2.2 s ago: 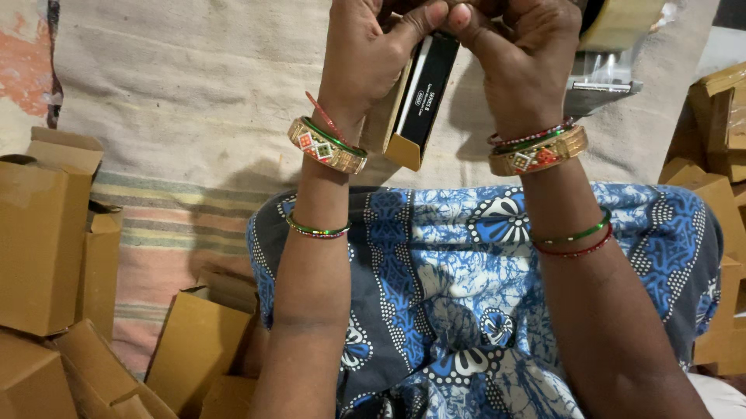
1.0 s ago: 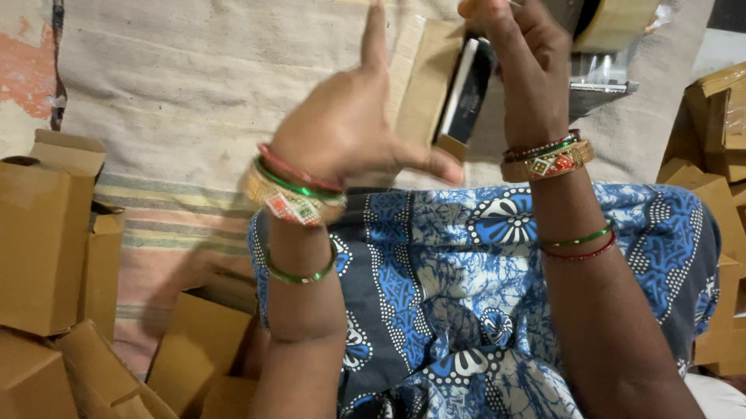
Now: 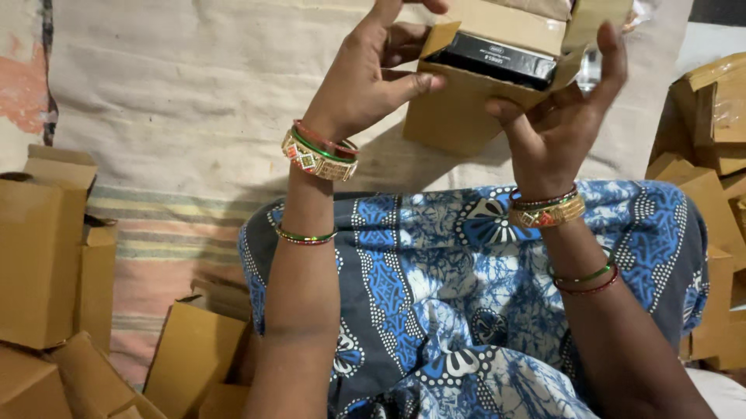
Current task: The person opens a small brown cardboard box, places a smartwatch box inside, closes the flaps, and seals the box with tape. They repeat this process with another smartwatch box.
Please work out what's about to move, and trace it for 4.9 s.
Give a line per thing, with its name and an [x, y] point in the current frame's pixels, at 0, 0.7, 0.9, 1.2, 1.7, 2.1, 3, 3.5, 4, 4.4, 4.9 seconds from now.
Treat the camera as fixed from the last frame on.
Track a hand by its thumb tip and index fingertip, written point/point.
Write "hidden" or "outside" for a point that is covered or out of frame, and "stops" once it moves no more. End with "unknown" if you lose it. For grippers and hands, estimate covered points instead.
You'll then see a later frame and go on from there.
brown cardboard box: [478, 93] [472, 98] [475, 99] [474, 98] [469, 98] [468, 99] [470, 101] [480, 99] [470, 86] [457, 80] [457, 74]
black smartwatch box: [499, 59] [484, 68] [486, 71] [483, 72] hidden hidden hidden hidden hidden hidden hidden
left hand: [444, 82]/[433, 5] [446, 74]/[452, 44] [448, 75]/[454, 47] [443, 63]/[449, 37] [431, 55]/[454, 37] [452, 70]/[463, 41] [434, 78]/[456, 69] [470, 81]/[461, 83] [440, 101]/[463, 80] [446, 94]/[452, 71] [447, 80]/[456, 54]
right hand: [493, 107]/[596, 48] [535, 94]/[540, 85] [535, 90]/[542, 100] [540, 84]/[582, 61] [536, 97]/[542, 73] [536, 85]/[545, 72] [498, 104]/[518, 75] [498, 108]/[520, 94] [503, 91]/[503, 77] [613, 91]/[639, 76] [621, 87]/[626, 81]

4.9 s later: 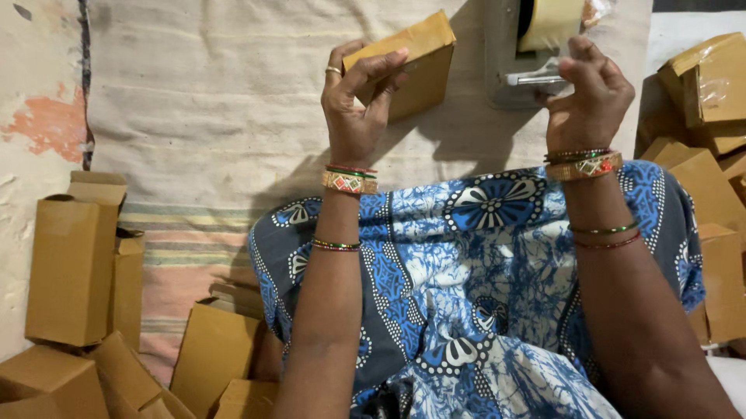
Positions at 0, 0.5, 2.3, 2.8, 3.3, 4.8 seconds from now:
brown cardboard box: [408, 70] [407, 70] [387, 81] [404, 75] hidden [374, 83]
strip of clear tape: [550, 68] [539, 95] hidden hidden hidden hidden
left hand: [403, 77]/[401, 53] [398, 66]/[396, 41] [378, 32]/[377, 35] [382, 34]/[381, 20] [358, 47]/[316, 28] [258, 78]/[268, 75]
right hand: [567, 67]/[571, 61] [539, 106]/[551, 109] [415, 57]/[406, 52] [419, 37]/[411, 33] unknown

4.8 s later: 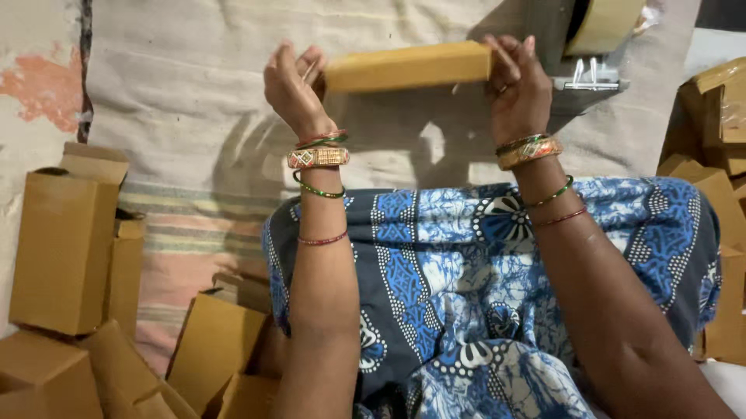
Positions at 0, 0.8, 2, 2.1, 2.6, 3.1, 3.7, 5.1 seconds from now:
brown cardboard box: [408, 68] [408, 102] [412, 87] [414, 61] [400, 64] [388, 74] [401, 95] hidden
left hand: [284, 45]/[292, 44] [346, 57]/[333, 72] [303, 45]/[323, 78] [285, 41]/[311, 61] [305, 43]/[318, 90] [320, 47]/[329, 94] [341, 60]/[336, 100] [227, 160]/[204, 154]
right hand: [527, 49]/[504, 48] [463, 93]/[480, 45] [498, 40]/[502, 31] [537, 29]/[505, 27] [337, 111]/[352, 56] [411, 78]/[462, 18] [441, 87]/[469, 61] [594, 184]/[603, 167]

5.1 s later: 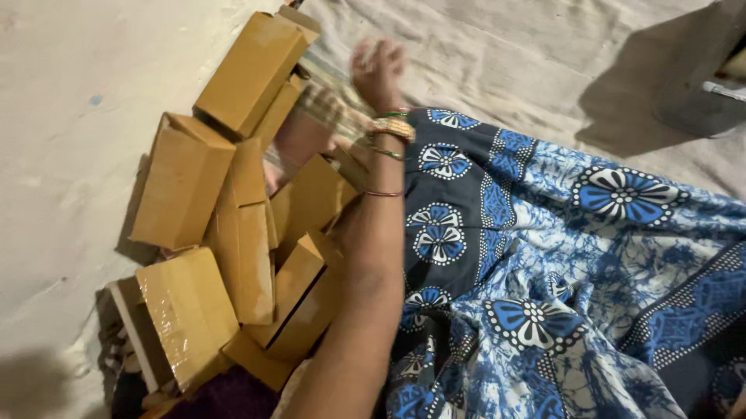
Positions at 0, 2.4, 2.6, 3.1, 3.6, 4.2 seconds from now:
black Ultra smartwatch box (lid): hidden outside [612, 22] [574, 28] [581, 40] [576, 41]
left hand: [386, 42]/[369, 35] [539, 18]/[532, 20] [577, 21]/[590, 28] [543, 33]/[550, 34] [550, 35]/[554, 40] [547, 24]/[554, 24]
right hand: [688, 163]/[704, 149] outside [592, 77]/[630, 46] [558, 80]/[602, 36] [568, 76]/[603, 35] [569, 64]/[596, 38]

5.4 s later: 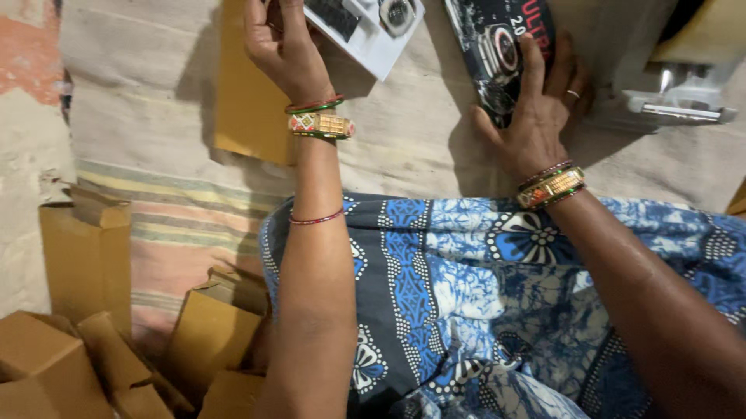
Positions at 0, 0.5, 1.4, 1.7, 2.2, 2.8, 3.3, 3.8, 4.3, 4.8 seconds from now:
black Ultra smartwatch box (lid): [504, 47] [497, 47] [497, 55] [496, 53] [512, 51] [438, 63] [438, 61] [446, 66] [439, 71] [452, 63]
white smartwatch tray: [364, 23] [251, 2] [229, 72] [233, 67] [404, 65] [394, 70] [406, 81] hidden hidden hidden
left hand: outside [213, 9]/outside [238, 18]/[252, 41] [236, 29]/[263, 41] [358, 25]/[359, 24] outside/[351, 7] [387, 13]/[389, 45] [392, 18]/[382, 28] [389, 37]/[377, 36] [392, 33]/[383, 43]
right hand: [478, 115]/[528, 39] [477, 118]/[526, 44] [475, 123]/[521, 48] [475, 122]/[523, 48] [488, 93]/[539, 28] [446, 134]/[463, 69] [451, 142]/[452, 75] [447, 150]/[446, 74] [451, 167]/[438, 78] [465, 151]/[474, 75]

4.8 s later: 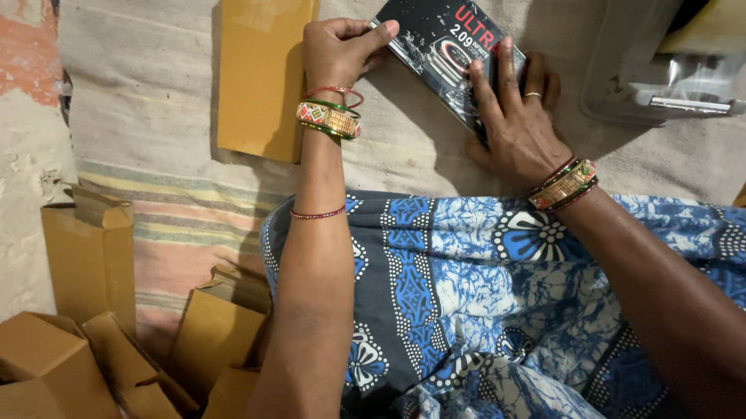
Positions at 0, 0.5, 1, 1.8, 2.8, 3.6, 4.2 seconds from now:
brown cardboard box: [263, 72] [263, 72] [263, 72] [263, 72] [298, 54] [492, 65] [511, 52]
black Ultra smartwatch box (lid): [452, 52] [454, 55] [461, 52] [448, 56] [517, 16] outside outside
left hand: [389, 23]/[380, 34] [423, 30]/[409, 55] [425, 31]/[425, 48] [391, 5]/[366, 15] [331, 15]/outside outside outside
right hand: [467, 144]/[475, 65] [464, 138]/[480, 45] [458, 140]/[473, 56] [469, 136]/[487, 46] [583, 46]/[604, 3] outside outside

